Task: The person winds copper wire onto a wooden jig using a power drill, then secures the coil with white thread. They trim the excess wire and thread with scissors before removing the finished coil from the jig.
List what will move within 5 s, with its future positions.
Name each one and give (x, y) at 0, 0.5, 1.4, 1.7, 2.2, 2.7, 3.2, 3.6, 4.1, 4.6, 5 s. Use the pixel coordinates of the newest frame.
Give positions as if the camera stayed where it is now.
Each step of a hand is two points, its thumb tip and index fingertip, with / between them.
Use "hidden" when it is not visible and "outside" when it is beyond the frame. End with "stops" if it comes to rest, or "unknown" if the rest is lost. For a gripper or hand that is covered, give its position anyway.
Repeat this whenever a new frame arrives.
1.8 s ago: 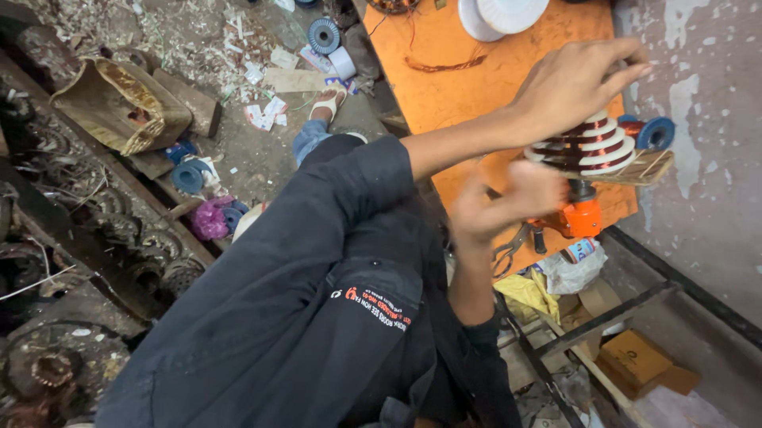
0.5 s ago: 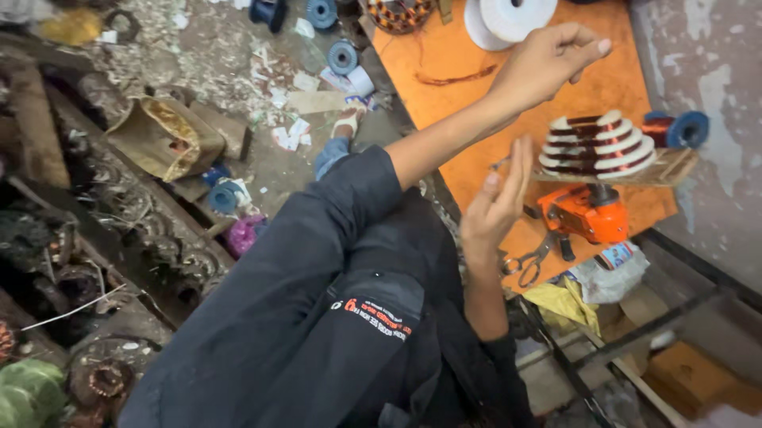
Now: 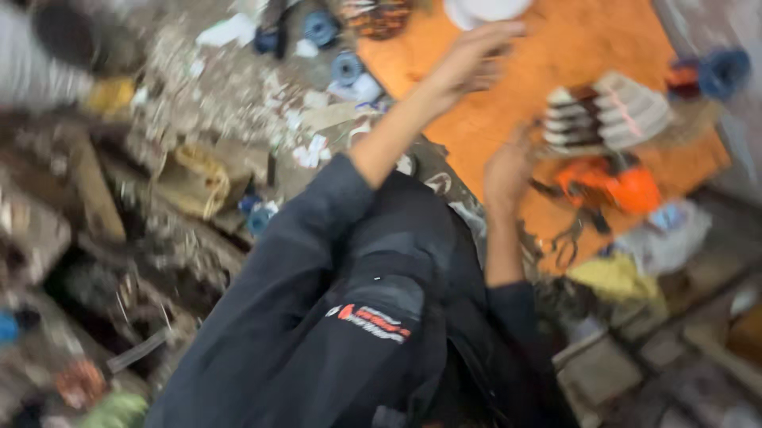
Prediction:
wooden winding jig with white stepped formers: (619, 121) (598, 121) (647, 135) (639, 129) (624, 123) (632, 128) (639, 128) (634, 125) (629, 130) (636, 132) (638, 132)
copper wire coil: (580, 119) (589, 112) (671, 136) (660, 130) (644, 120) (650, 125) (657, 125) (652, 125) (646, 131) (653, 133) (660, 131)
left hand: (512, 31)/(525, 34) (531, 169)/(546, 115) (553, 146)/(547, 141) (552, 145)/(545, 135) (543, 142)/(545, 137) (552, 146)/(530, 149) (541, 155)/(538, 146) (536, 154)/(535, 154) (549, 163)/(531, 162) (539, 159)/(529, 160) (539, 161)/(533, 158)
right hand: (507, 146)/(524, 124) (484, 144)/(492, 136) (563, 171)/(544, 178) (571, 164)/(549, 174) (558, 157)/(536, 161) (542, 161)/(540, 163) (547, 176)/(521, 183) (560, 166)/(536, 168) (543, 159)/(551, 156) (551, 172)/(527, 181) (562, 166)/(546, 165)

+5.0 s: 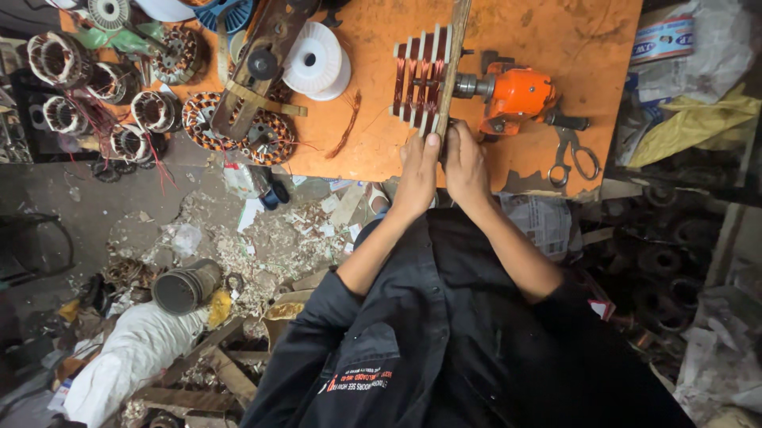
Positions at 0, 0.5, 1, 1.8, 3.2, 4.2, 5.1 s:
small metal wrench: hidden hidden (453, 160) hidden (389, 147) (384, 141) hidden
left hand: (432, 141)/(437, 138) (432, 142)/(433, 151) (433, 141)/(438, 134) (432, 143)/(434, 148) (385, 117)/(391, 98) (390, 117)/(391, 100) (390, 101)/(389, 91)
right hand: (452, 129)/(448, 135) (450, 144)/(443, 155) (459, 122)/(444, 146) (454, 140)/(446, 160) (457, 119)/(458, 113) (462, 128)/(467, 111) (477, 110)/(473, 98)

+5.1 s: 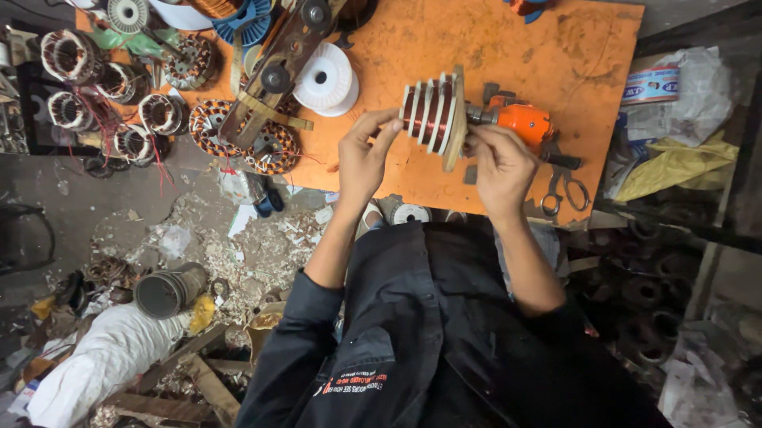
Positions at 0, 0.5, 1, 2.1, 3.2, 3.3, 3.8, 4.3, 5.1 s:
wooden winding jig with white stepped formers: (441, 117) (441, 122) (438, 102) (447, 104) (446, 110) (446, 110) (451, 104) (454, 97) (450, 94)
copper wire coil: (427, 114) (430, 116) (429, 100) (441, 106) (425, 110) (426, 114) (424, 110) (408, 102) (400, 86)
left hand: (398, 126)/(399, 116) (400, 121)/(401, 116) (397, 105)/(401, 102) (411, 123)/(414, 114) (390, 115)/(394, 112) (407, 131)/(403, 108) (406, 129)/(408, 124) (409, 129)/(409, 123) (398, 111)/(410, 122)
right hand: (480, 141)/(477, 130) (476, 135)/(480, 130) (484, 124)/(485, 119) (447, 160)/(452, 141) (424, 170)/(436, 137) (427, 165)/(434, 142) (428, 144)/(428, 145) (403, 134)/(417, 139) (393, 119)/(397, 120)

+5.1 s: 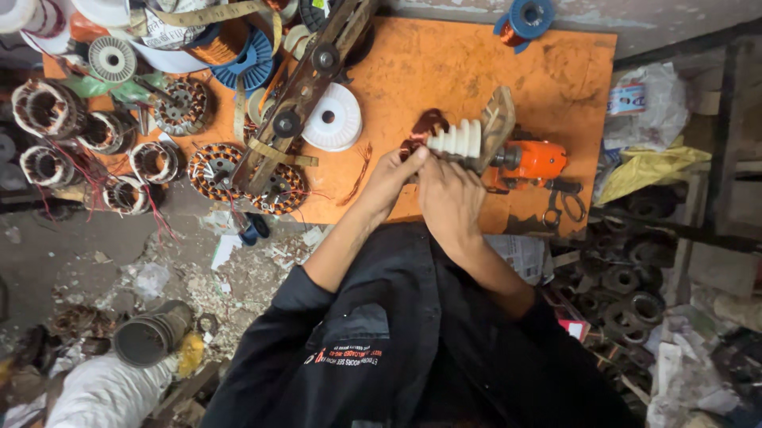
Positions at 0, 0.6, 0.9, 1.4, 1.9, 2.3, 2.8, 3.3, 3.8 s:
copper wire coil: (425, 131) (390, 160) (377, 193) (421, 254) (398, 328) (339, 378) outside (123, 418) outside
left hand: (423, 153)/(434, 162) (386, 145)/(400, 156) (372, 171)/(394, 181) (425, 286)/(418, 275) (414, 338)/(396, 324) (346, 385)/(341, 375) outside outside/(100, 425) outside
right hand: (423, 164)/(427, 164) (408, 208)/(414, 179) (379, 209)/(385, 179) (430, 249)/(418, 227) (412, 336)/(397, 313) (352, 420)/(323, 422) outside/(234, 425) (125, 416)/(115, 408) outside

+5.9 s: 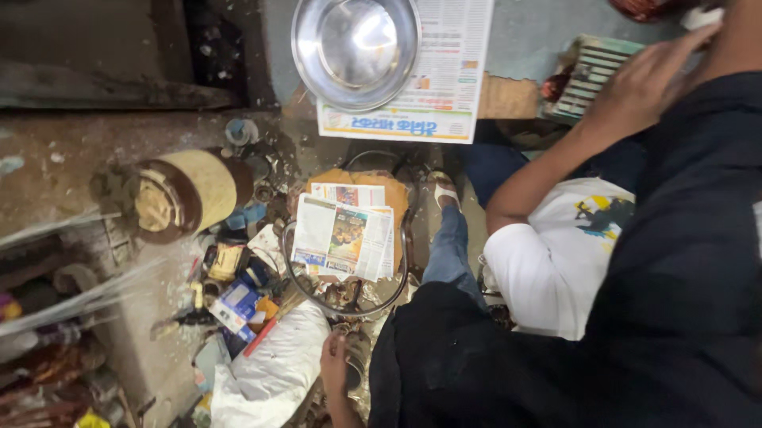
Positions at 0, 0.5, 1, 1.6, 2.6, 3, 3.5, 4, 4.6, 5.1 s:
left hand: (341, 332)/(337, 325) (354, 362)/(357, 353) (340, 389)/(342, 382) (362, 399)/(361, 394) outside outside outside outside outside outside

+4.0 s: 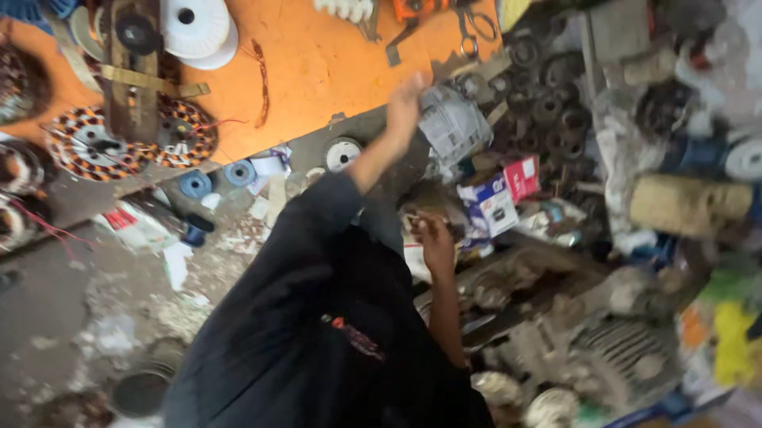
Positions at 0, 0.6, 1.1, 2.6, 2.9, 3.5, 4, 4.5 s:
wire spool with white printed label: (344, 156) (344, 156) (344, 156) (354, 161) (346, 154) (342, 151) (348, 150) (355, 142)
left hand: (434, 102)/(433, 96) (350, 247)/(348, 238) (413, 313)/(413, 313) (349, 213)/(342, 217) unknown
right hand: (422, 221)/(416, 213) (440, 101)/(444, 103) (361, 142)/(362, 141) (343, 162)/(348, 162) (361, 168)/(364, 167) (341, 170)/(344, 168) (337, 139)/(335, 132) (358, 131)/(365, 133)

